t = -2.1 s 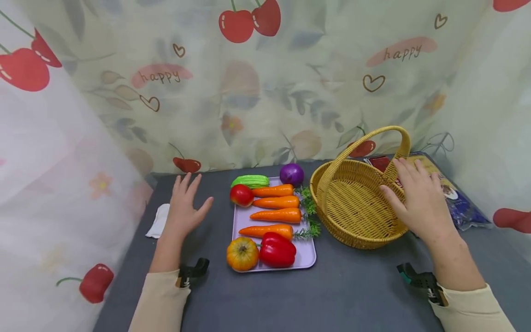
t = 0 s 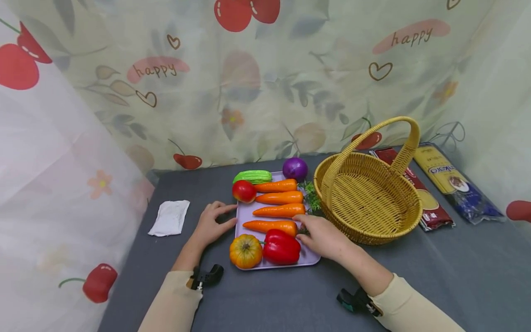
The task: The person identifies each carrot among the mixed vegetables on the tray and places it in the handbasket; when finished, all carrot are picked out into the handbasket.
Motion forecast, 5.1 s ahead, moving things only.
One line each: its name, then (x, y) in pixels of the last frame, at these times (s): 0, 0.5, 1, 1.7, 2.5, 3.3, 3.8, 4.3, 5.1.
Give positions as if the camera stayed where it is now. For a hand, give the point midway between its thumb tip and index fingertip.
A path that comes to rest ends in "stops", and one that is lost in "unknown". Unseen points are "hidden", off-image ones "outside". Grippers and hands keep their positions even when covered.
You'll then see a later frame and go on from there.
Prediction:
orange carrot with green leaves: (275, 227) (281, 222) (278, 213) (344, 186) (428, 167) (359, 187) (351, 196) (345, 207) (346, 204)
right hand: (293, 226) (292, 221) (294, 215) (364, 194) (445, 172) (368, 187) (357, 202) (349, 218) (364, 186)

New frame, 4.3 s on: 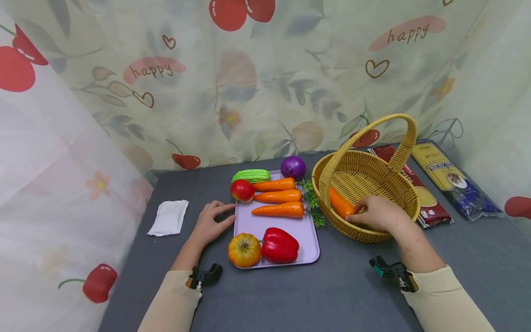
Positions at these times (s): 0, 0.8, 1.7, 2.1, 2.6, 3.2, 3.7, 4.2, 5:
orange carrot with green leaves: (283, 210) (283, 210) (283, 210) (283, 210) (283, 210) (281, 218) (281, 214) (278, 209) (328, 188)
right hand: (347, 216) (361, 184) (330, 196) (302, 208) (287, 207) (294, 214) (291, 213) (292, 209) (345, 195)

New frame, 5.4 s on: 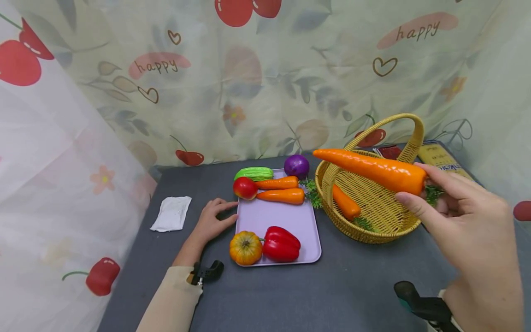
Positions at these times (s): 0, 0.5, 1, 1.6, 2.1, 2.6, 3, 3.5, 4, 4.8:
orange carrot with green leaves: (382, 171) (448, 157) (448, 161) (399, 172) (360, 184) (356, 192) (358, 192) (362, 192) stops
right hand: (403, 180) (468, 165) (468, 171) (409, 178) (365, 194) (360, 204) (369, 189) (397, 163) (405, 160) (316, 194)

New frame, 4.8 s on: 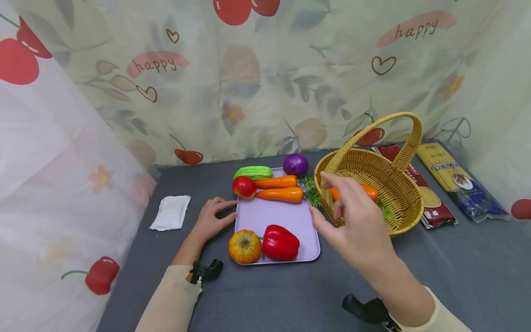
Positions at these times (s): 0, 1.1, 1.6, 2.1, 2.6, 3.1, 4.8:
orange carrot with green leaves: (284, 195) (284, 195) (285, 192) (288, 199) (290, 205) (293, 196) (464, 158)
right hand: (315, 193) (296, 198) (298, 204) (302, 210) (298, 218) (305, 206) (481, 171)

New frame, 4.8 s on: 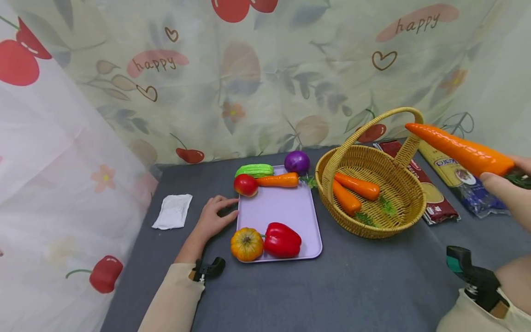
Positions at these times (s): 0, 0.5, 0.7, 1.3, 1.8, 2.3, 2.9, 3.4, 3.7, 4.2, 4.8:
orange carrot with green leaves: (467, 153) (426, 158) (406, 163) (372, 176) (364, 185) stops
right hand: (485, 167) (439, 170) (412, 171) (378, 180) (370, 191) (376, 183) (391, 160) (372, 171) (342, 177) (293, 185) (284, 185)

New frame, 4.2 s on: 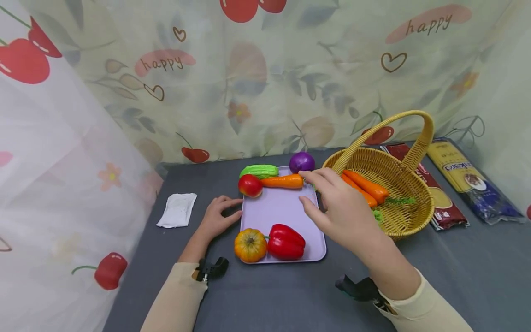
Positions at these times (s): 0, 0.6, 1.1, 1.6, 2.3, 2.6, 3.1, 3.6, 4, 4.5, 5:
orange carrot with green leaves: (286, 182) (286, 182) (285, 183) (285, 192) (289, 193) (292, 187) (319, 180) (378, 163) (444, 160) (417, 167) hidden
right hand: (298, 187) (288, 186) (296, 187) (299, 198) (295, 206) (299, 199) (329, 193) (389, 179) (455, 170) (430, 170) unknown

